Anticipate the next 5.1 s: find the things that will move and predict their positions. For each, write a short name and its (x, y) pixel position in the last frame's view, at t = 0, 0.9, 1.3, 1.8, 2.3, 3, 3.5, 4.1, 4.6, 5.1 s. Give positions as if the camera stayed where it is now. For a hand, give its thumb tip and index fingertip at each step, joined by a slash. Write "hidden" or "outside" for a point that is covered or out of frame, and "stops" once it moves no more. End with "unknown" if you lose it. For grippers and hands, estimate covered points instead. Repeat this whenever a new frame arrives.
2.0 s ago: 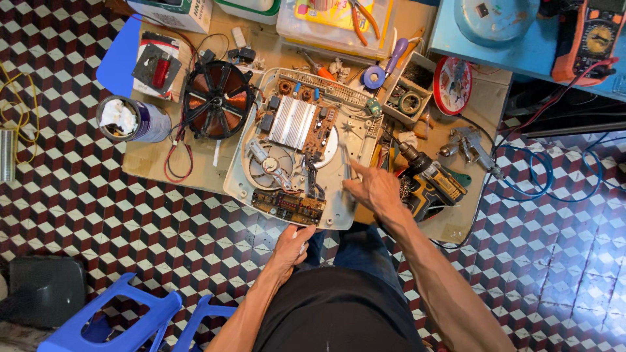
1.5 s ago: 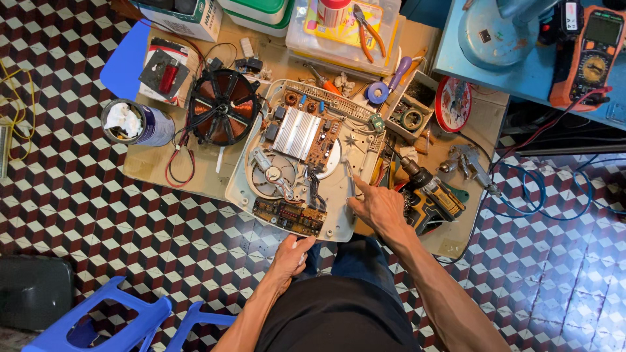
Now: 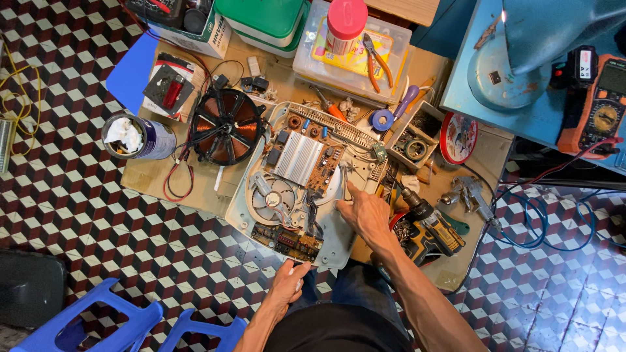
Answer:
steel forceps: (345, 184) (357, 170) (370, 163) (356, 163) (370, 156) (358, 149) (371, 158) (370, 174) (377, 154) (377, 156)
white tissue wad: (296, 279) (299, 277) (299, 276) (300, 277) (295, 273) (322, 212) (328, 187) (335, 162) (320, 170) (319, 173)
left hand: (308, 264)/(307, 264) (308, 261)/(310, 260) (307, 261)/(309, 263) (310, 262)/(313, 264) (305, 263)/(310, 267) (335, 202)/(332, 204) (346, 140)/(348, 147) (334, 145)/(342, 151) (319, 161)/(326, 165) (317, 163)/(325, 168)
right hand: (341, 201)/(350, 181) (362, 167)/(368, 158) (380, 178)/(375, 158) (349, 181)/(361, 159) (364, 173)/(374, 153) (352, 163)/(363, 152) (373, 172)/(372, 160) (373, 193)/(386, 175) (386, 171)/(391, 155) (391, 161)/(391, 155)

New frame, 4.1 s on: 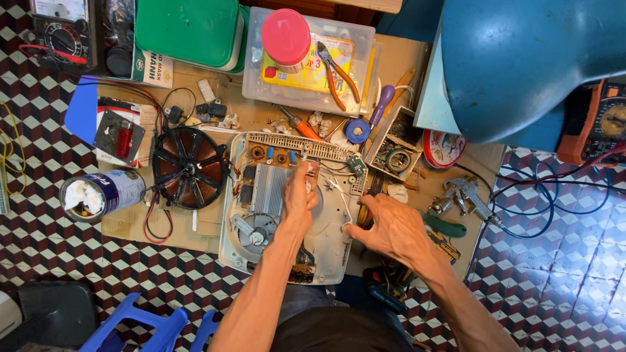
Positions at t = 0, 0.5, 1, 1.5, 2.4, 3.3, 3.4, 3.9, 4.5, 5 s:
steel forceps: (345, 205) (357, 167) (357, 167) (358, 171) (348, 166) (342, 156) (339, 171) (277, 209) (256, 198) (256, 198)
white tissue wad: (310, 183) (296, 191) (296, 192) (295, 193) (298, 200) (283, 199) (282, 202) (245, 193) (221, 179) (217, 179)
left hand: (306, 164)/(317, 167) (293, 183)/(304, 182) (293, 184)/(303, 184) (292, 184)/(303, 185) (304, 186)/(310, 186) (296, 186)/(299, 184) (294, 189)/(296, 186) (258, 180)/(259, 170) (233, 170)/(236, 159) (229, 169)/(235, 158)
right hand: (349, 230)/(365, 202) (368, 186)/(373, 166) (373, 173)/(373, 165) (365, 188)/(375, 178) (344, 190)/(373, 189) (337, 179)/(360, 179) (328, 196)/(356, 196) (268, 245)/(289, 239) (233, 235)/(274, 216) (232, 235)/(270, 217)

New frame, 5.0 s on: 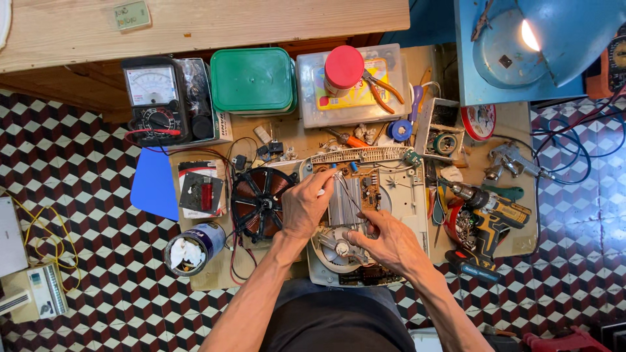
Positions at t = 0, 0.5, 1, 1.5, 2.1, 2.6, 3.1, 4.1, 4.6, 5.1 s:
steel forceps: (352, 200) (367, 180) (353, 170) (327, 178) (337, 174) (345, 174) (336, 172) (343, 165) (360, 168) (388, 164)
white tissue wad: (321, 192) (314, 173) hidden hidden hidden hidden hidden hidden hidden (314, 180)
left hand: (329, 180)/(332, 169) (319, 167)/(316, 148) (319, 158)/(317, 159) (320, 155)/(319, 157) (318, 160)/(319, 161) (317, 158)/(320, 159) (317, 159)/(320, 159) (320, 157)/(323, 157) (319, 158)/(325, 155) (325, 169)/(323, 157)
right hand: (349, 235)/(364, 215) (356, 202)/(376, 177) (338, 182)/(357, 165) (319, 185)/(340, 169) (323, 182)/(343, 165) (334, 186)/(348, 171) (322, 177)/(341, 166) (336, 175)/(348, 172) (350, 178)/(365, 165) (372, 181)/(395, 163)

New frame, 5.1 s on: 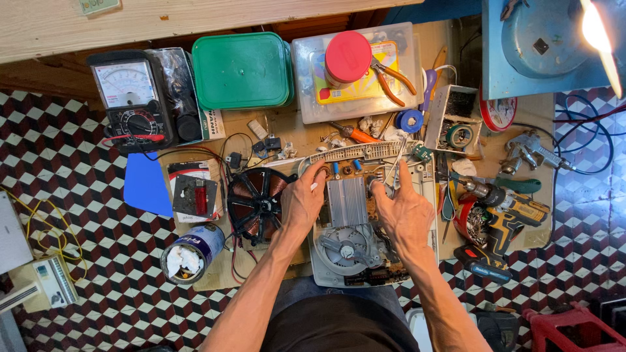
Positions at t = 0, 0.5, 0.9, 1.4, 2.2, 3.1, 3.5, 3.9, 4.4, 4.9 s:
steel forceps: (395, 166) (372, 168) (348, 177) (329, 186) (316, 184) (305, 179) (315, 178) (317, 165) (309, 184) (349, 193)
white tissue wad: (314, 186) (312, 206) (305, 249) (304, 260) (298, 251) hidden hidden hidden hidden hidden
left hand: (326, 174)/(323, 160) (326, 196)/(325, 191) (315, 240)/(309, 230) (314, 251)/(310, 240) (305, 242)/(299, 229) (308, 164)/(309, 162) (311, 166)/(312, 163) (311, 163)/(314, 160) stops
right hand: (378, 187)/(403, 164) (361, 183)/(375, 161) (340, 198)/(351, 177) (324, 203)/(335, 178) (309, 204)/(325, 189) (299, 186)/(306, 184) (310, 198)/(319, 177) (342, 187)/(350, 184) (309, 173)/(305, 182) (361, 188)/(341, 184)

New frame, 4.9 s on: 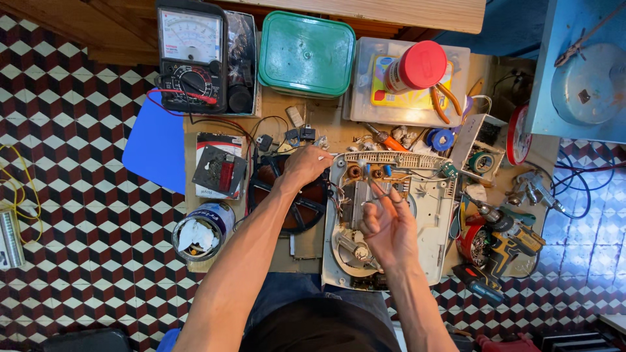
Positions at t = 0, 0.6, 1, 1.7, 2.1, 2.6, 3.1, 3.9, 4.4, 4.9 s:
steel forceps: (382, 196) (387, 174) (392, 193) (380, 232) (394, 277) (402, 296) (413, 304) (421, 278) (410, 235) (411, 240)
white tissue wad: hidden (321, 165) (326, 194) (351, 200) (339, 292) (341, 291) (325, 321) (321, 244) (320, 240) hidden
left hand: (330, 161)/(331, 160) (334, 161)/(333, 157) (331, 176)/(336, 174) (347, 199)/(349, 185) (344, 282)/(348, 279) (336, 293)/(338, 277) (319, 321)/(326, 301) (328, 226)/(317, 217) (320, 221)/(313, 215) (316, 226)/(315, 213)
right hand: (397, 193)/(375, 186) (387, 186)/(394, 168) (377, 214)/(397, 193) (374, 262)/(376, 254) (385, 291)/(381, 282) (399, 320)/(393, 311) (414, 325)/(404, 322) (413, 298)/(407, 294) (400, 256)/(412, 256) (403, 265)/(413, 255)

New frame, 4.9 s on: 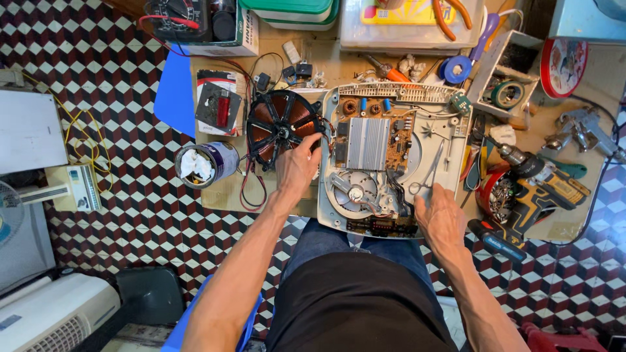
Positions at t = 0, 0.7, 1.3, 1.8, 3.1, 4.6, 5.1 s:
left hand: (320, 150)/(320, 138) (327, 143)/(327, 132) (323, 146)/(322, 146) (318, 149)/(317, 151) (319, 147)/(321, 148) (325, 144)/(324, 142) (327, 183)/(328, 172)
right hand: (418, 197)/(433, 189) (361, 190)/(364, 182) (342, 163)/(337, 155) (339, 161)/(334, 153) (326, 154)/(330, 152) (387, 165)/(389, 160) (412, 221)/(412, 216)

